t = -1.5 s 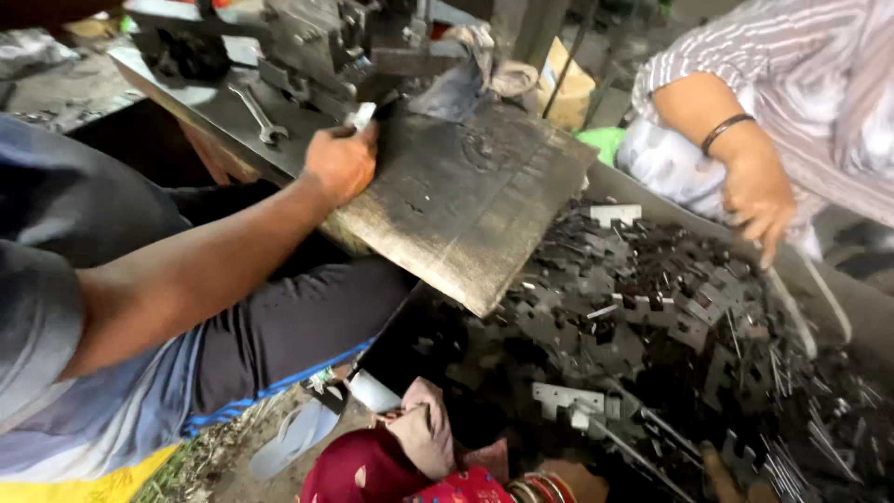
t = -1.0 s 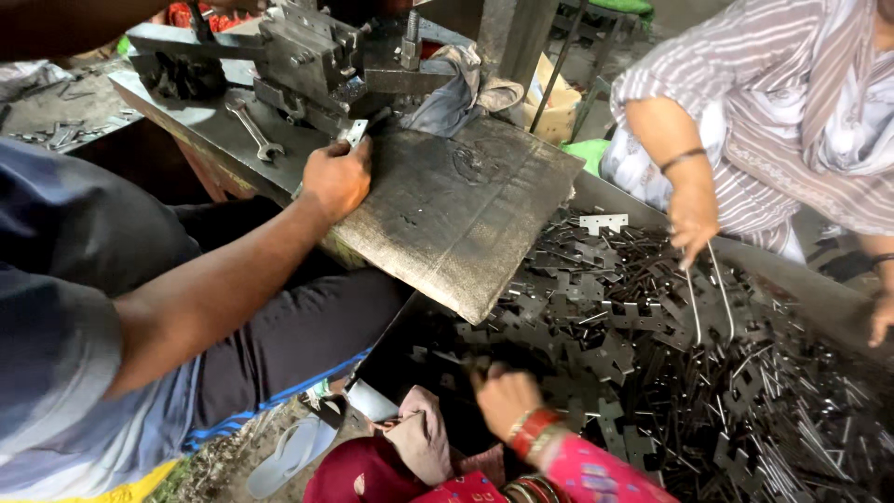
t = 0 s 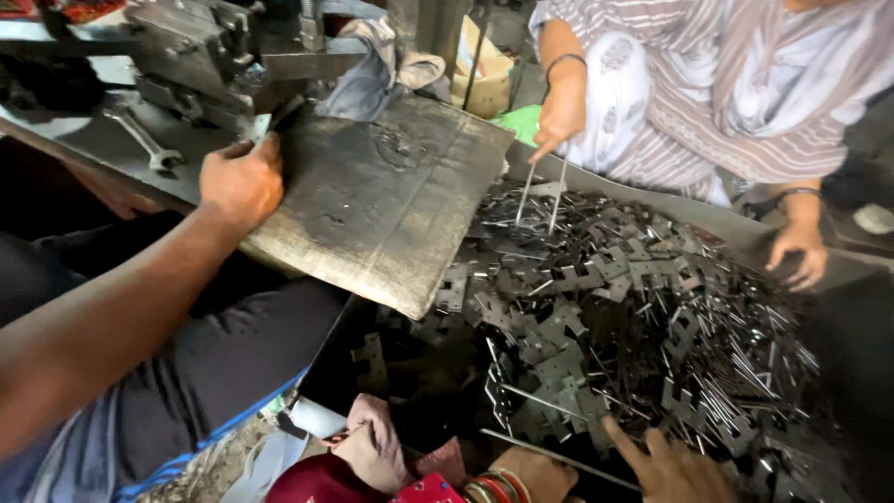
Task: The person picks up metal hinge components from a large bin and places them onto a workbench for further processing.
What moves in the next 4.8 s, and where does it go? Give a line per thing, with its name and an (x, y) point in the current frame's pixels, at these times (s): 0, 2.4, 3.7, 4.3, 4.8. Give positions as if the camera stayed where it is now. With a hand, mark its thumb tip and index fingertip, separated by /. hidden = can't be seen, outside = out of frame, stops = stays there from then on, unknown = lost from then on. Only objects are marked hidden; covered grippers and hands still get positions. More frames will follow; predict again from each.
U-shaped metal wire tongs: (542, 426) hidden (735, 455) (757, 471) (781, 487)
left hand: (242, 141)/(260, 147) (625, 420)/(649, 404) (578, 412)/(626, 401) outside (589, 453)/(628, 427)
right hand: (638, 474)/(614, 420) outside outside outside outside

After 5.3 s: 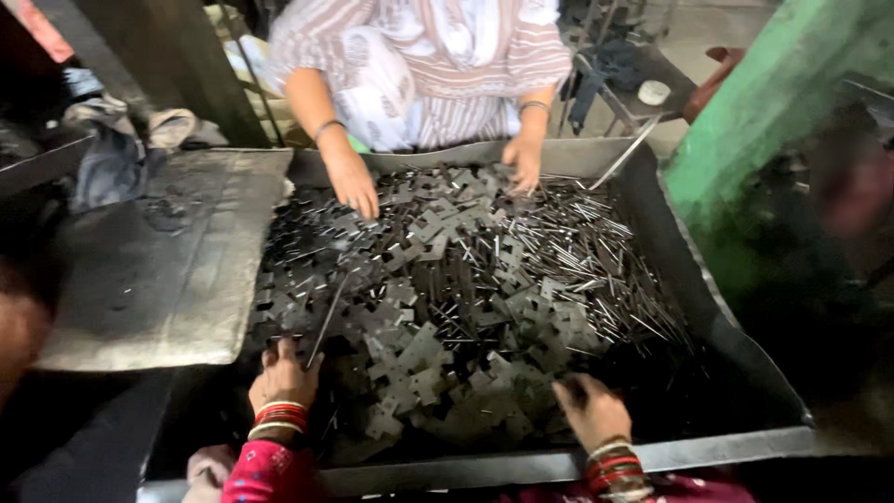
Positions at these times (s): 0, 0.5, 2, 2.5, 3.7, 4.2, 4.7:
U-shaped metal wire tongs: (324, 324) (278, 343) stops
notched metal hinge leaf: hidden (389, 354) (345, 369) (327, 364) (88, 282) stops
notched metal hinge leaf: hidden hidden (463, 413) (355, 370) (92, 281) stops
notched metal hinge leaf: hidden hidden hidden hidden (381, 345) (386, 334) (414, 354)
notched metal hinge leaf: hidden hidden hidden hidden (521, 336) (485, 323) (465, 385)
left hand: (325, 359)/(291, 342) (420, 386)/(407, 367) (341, 341)/(379, 350) (362, 376)/(362, 358) (411, 374)/(391, 384) (369, 342)/(376, 343) (417, 378)/(414, 355)
right hand: (555, 387)/(571, 378) (472, 400)/(463, 371) (522, 375)/(522, 376) (431, 377)/(443, 358) (502, 341)/(503, 346) (481, 334)/(485, 325) (476, 356)/(463, 357)

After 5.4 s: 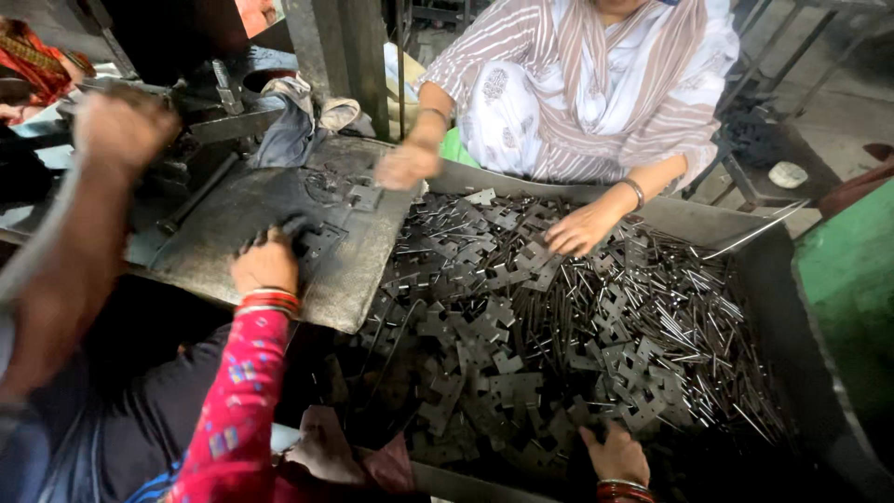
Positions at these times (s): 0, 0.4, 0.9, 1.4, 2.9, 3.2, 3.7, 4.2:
notched metal hinge leaf: hidden (472, 341) (508, 352) (482, 324) (492, 359) (530, 403) (327, 215) (303, 242)
notched metal hinge leaf: hidden hidden hidden (551, 408) (644, 431) (543, 402) (334, 216) (313, 245)
notched metal hinge leaf: hidden hidden hidden hidden hidden hidden (557, 408) (568, 392)
left hand: (286, 243)/(277, 233) (490, 366)/(485, 361) (491, 360)/(482, 351) (463, 346)/(461, 329) (486, 354)/(483, 351) (540, 415)/(528, 387) (327, 251)/(320, 232) (464, 358)/(455, 356)
right hand: (582, 427)/(605, 424) (582, 413)/(600, 415) (646, 427)/(651, 420) (557, 408)/(572, 396) (664, 410)/(650, 400) (563, 396)/(550, 400) (574, 406)/(598, 390) (601, 395)/(604, 392)

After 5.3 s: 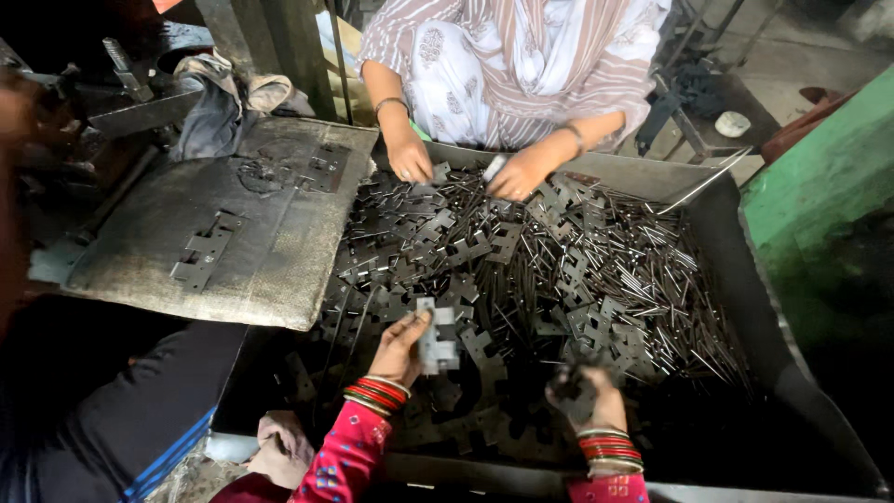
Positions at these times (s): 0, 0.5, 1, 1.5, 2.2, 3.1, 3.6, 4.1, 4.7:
notched metal hinge leaf: (436, 335) (475, 356) (305, 234) (227, 251) hidden hidden hidden hidden hidden
notched metal hinge leaf: (573, 394) (505, 382) (314, 231) (241, 253) hidden hidden hidden hidden hidden
notched metal hinge leaf: hidden hidden hidden (546, 359) (527, 380) (500, 379) (375, 244) (257, 250) hidden
left hand: (431, 323)/(438, 320) (470, 377)/(463, 347) (301, 271)/(297, 250) (416, 325)/(417, 314) (493, 399)/(492, 398) (502, 402)/(485, 365) (356, 284)/(355, 269) (363, 296)/(356, 285) (465, 423)/(469, 407)
right hand: (583, 366)/(571, 360) (503, 396)/(511, 383) (509, 404)/(522, 382) (558, 376)/(563, 367) (540, 404)/(540, 382) (518, 371)/(514, 368) (517, 434)/(511, 400) (513, 427)/(519, 399) (612, 393)/(616, 361)

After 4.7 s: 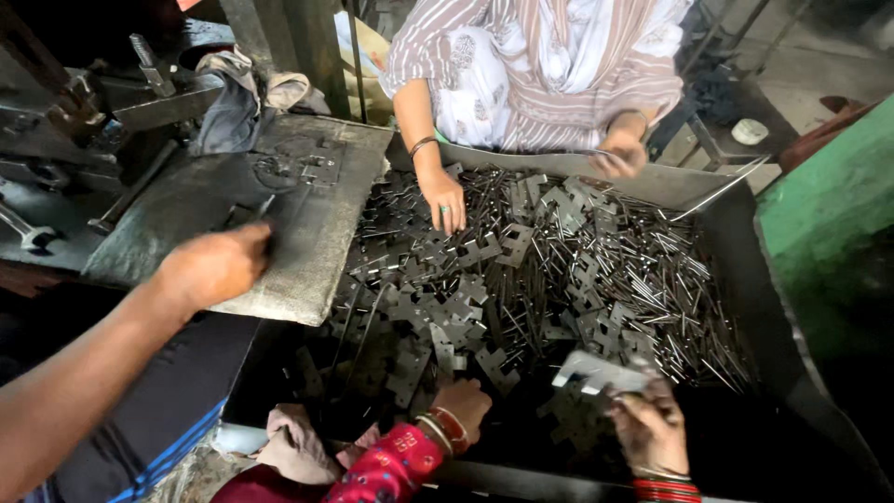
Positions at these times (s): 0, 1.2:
notched metal hinge leaf: (601, 373) (604, 350)
left hand: (474, 425)/(479, 410) (474, 371)/(459, 349)
right hand: (625, 399)/(629, 367) (593, 355)/(592, 344)

